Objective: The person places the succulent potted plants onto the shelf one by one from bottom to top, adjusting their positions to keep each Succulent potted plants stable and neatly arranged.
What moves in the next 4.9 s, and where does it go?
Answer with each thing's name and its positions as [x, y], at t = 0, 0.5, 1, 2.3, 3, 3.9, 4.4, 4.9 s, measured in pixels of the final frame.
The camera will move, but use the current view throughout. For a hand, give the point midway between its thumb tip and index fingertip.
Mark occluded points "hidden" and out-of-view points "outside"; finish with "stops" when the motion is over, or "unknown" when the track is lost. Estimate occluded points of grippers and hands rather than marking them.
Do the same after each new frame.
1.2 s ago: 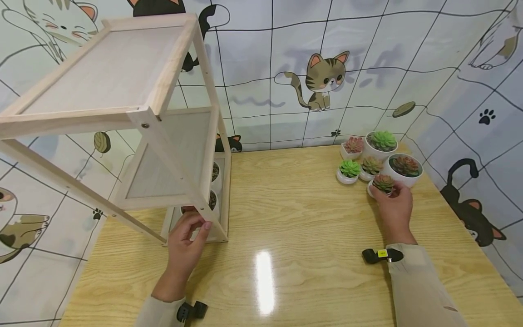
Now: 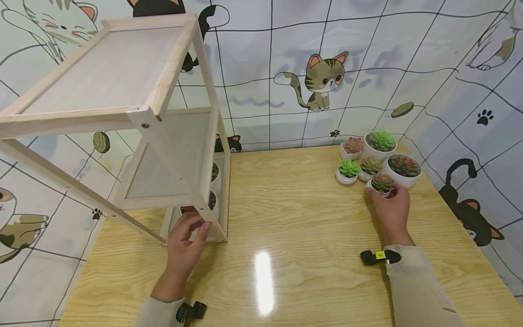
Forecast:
red-green succulent in small white pot: [382, 186] [383, 184] [380, 180] [343, 172] [324, 171] [300, 165] [284, 165] [269, 163]
right hand: [380, 183] [381, 181] [380, 178] [342, 172] [326, 171] [301, 167] [285, 165] [270, 164]

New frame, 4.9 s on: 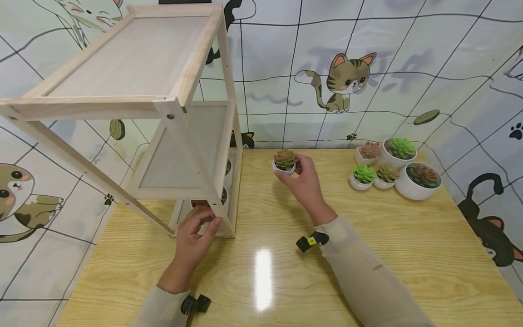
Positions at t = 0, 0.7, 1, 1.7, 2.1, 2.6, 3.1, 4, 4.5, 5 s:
red-green succulent in small white pot: [284, 163] [264, 163] [257, 162] [248, 163] [243, 162] [241, 161] [239, 159] [236, 157] stops
right hand: [285, 164] [265, 164] [258, 164] [249, 165] [246, 164] [244, 164] [243, 162] [238, 161] stops

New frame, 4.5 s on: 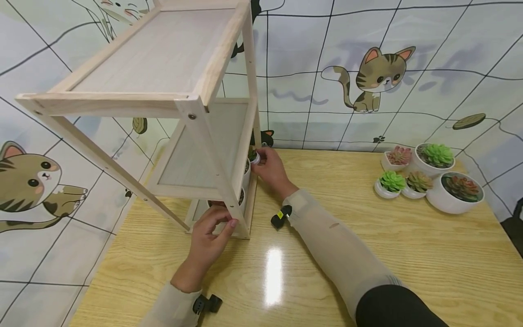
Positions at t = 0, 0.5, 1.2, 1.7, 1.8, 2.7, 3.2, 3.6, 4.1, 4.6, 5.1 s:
right hand: [257, 159] [256, 158] [255, 158] [257, 160] [257, 160] [278, 160] [306, 160] [333, 161] [369, 163] [399, 171] [406, 179]

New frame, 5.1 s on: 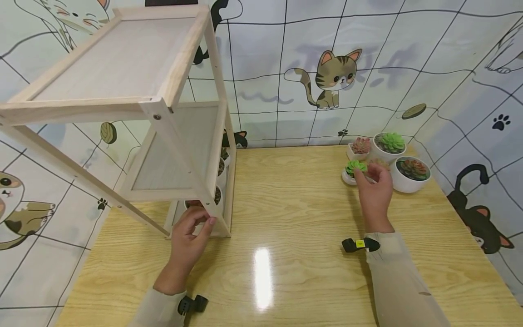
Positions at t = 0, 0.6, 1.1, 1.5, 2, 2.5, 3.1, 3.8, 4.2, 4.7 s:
bright green succulent in small white pot: [353, 172] [353, 172] [355, 172] [354, 172] [352, 172] [352, 173] [350, 172] [342, 167] stops
right hand: [366, 167] [369, 168] [365, 172] [359, 174] [354, 175] [355, 174] [354, 175] [353, 173] [344, 166] [344, 166]

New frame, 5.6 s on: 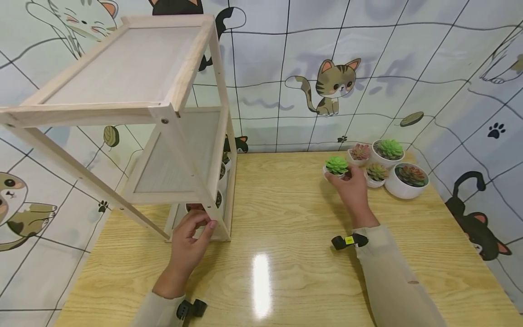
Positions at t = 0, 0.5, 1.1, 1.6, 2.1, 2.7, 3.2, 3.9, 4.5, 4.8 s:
bright green succulent in small white pot: [336, 167] [320, 165] [277, 158] [233, 166] [223, 167] [214, 168] [206, 167] [193, 171] [187, 173] [187, 174]
right hand: [335, 168] [320, 165] [278, 160] [235, 169] [226, 170] [218, 171] [213, 171] [206, 171] [209, 173] [217, 170]

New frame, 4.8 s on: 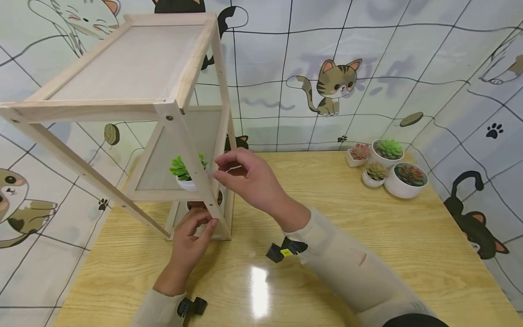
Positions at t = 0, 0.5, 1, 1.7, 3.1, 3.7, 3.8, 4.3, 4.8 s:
right hand: [219, 169] [276, 162] [348, 161] [385, 168] [376, 171] stops

